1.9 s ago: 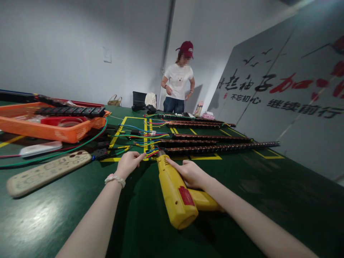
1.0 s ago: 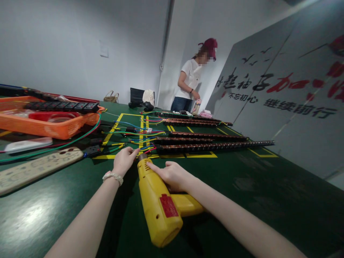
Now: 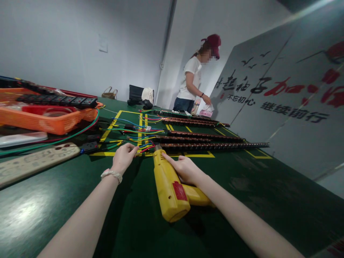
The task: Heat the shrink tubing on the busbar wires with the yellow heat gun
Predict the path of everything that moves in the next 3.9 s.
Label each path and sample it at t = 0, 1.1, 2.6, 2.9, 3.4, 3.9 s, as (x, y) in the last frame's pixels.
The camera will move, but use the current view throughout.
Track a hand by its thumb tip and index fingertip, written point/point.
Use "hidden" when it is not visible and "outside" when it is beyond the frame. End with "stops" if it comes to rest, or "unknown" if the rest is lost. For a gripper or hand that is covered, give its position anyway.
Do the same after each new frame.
yellow heat gun: (170, 187) (163, 190) (162, 194) (168, 187) (168, 190) (163, 200)
right hand: (175, 174)/(163, 153) (169, 176)/(156, 155) (167, 178)/(154, 158) (173, 173)/(161, 154) (172, 174)/(160, 155) (164, 181)/(150, 162)

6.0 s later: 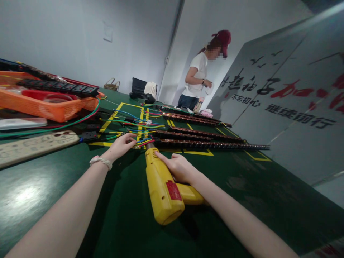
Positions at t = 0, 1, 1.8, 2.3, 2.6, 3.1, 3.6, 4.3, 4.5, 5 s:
yellow heat gun: (163, 186) (163, 185) (165, 182) (165, 182) (163, 182) (152, 190) (160, 182) (161, 185) (152, 192) (154, 185)
left hand: (138, 142)/(138, 137) (135, 140)/(139, 141) (129, 136)/(133, 137) (135, 139)/(136, 141) (139, 142)/(137, 142) stops
right hand: (168, 173)/(155, 152) (167, 170)/(155, 151) (170, 168)/(160, 148) (170, 168)/(159, 148) (170, 169)/(157, 149) (158, 175)/(146, 154) (166, 168)/(156, 149) (165, 171)/(154, 150) (158, 175)/(144, 153) (161, 170)/(148, 150)

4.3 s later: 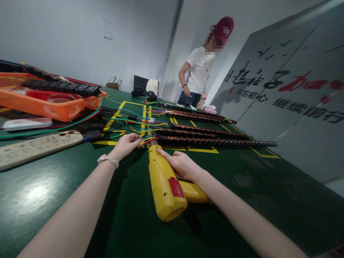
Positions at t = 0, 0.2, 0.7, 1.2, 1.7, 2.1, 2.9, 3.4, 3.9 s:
yellow heat gun: (167, 183) (158, 190) (160, 183) (169, 177) (167, 178) (166, 177) (166, 175) (163, 182) (158, 186)
right hand: (170, 169)/(158, 149) (163, 173)/(149, 152) (166, 169)/(153, 149) (176, 165)/(164, 144) (175, 165)/(164, 145) (175, 165)/(164, 145) (172, 165)/(162, 143) (169, 171)/(157, 149) (163, 174)/(150, 152)

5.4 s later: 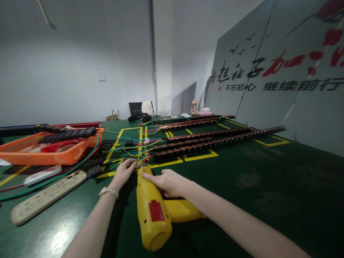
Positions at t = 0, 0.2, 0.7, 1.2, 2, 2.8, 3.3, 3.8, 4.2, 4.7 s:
yellow heat gun: (153, 206) (154, 201) (159, 193) (159, 193) (148, 205) (162, 192) (153, 207) (159, 197) (165, 192) (151, 201)
right hand: (160, 192)/(141, 174) (162, 187)/(145, 169) (167, 180)/(150, 164) (166, 181)/(149, 165) (155, 192)/(135, 175) (169, 179)/(152, 164) (158, 192)/(139, 175) (165, 182)/(147, 167) (170, 179)/(153, 164) (156, 185)/(138, 169)

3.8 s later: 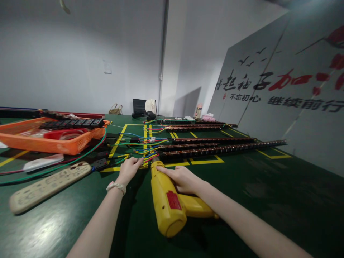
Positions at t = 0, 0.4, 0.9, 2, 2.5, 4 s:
yellow heat gun: (168, 199) (175, 194) (160, 202) (170, 194) (167, 196) (152, 198)
left hand: (144, 158)/(140, 168) (141, 156)/(139, 165) (141, 154)/(138, 163) stops
right hand: (174, 184)/(157, 167) (179, 181)/(164, 164) (165, 186)/(149, 168) (177, 180)/(161, 163) (173, 181)/(158, 164) (161, 184)/(146, 166)

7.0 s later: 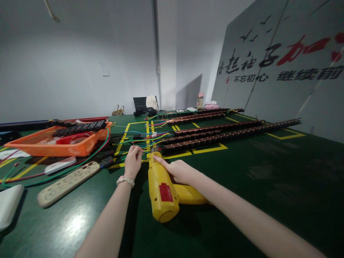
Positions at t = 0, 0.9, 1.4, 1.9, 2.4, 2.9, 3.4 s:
yellow heat gun: (163, 188) (162, 192) (176, 189) (159, 191) (152, 194) (158, 189) (162, 183)
bundle of coloured busbar wires: (148, 148) (146, 157) (148, 155) stops
left hand: (142, 151)/(143, 154) (143, 158)/(142, 161) (143, 157)/(141, 162) (142, 154)/(141, 161) stops
right hand: (171, 175)/(155, 156) (171, 179)/(154, 158) (183, 176)/(168, 155) (168, 177)/(152, 157) (161, 180)/(145, 160) (167, 176)/(152, 157) (172, 172)/(158, 153)

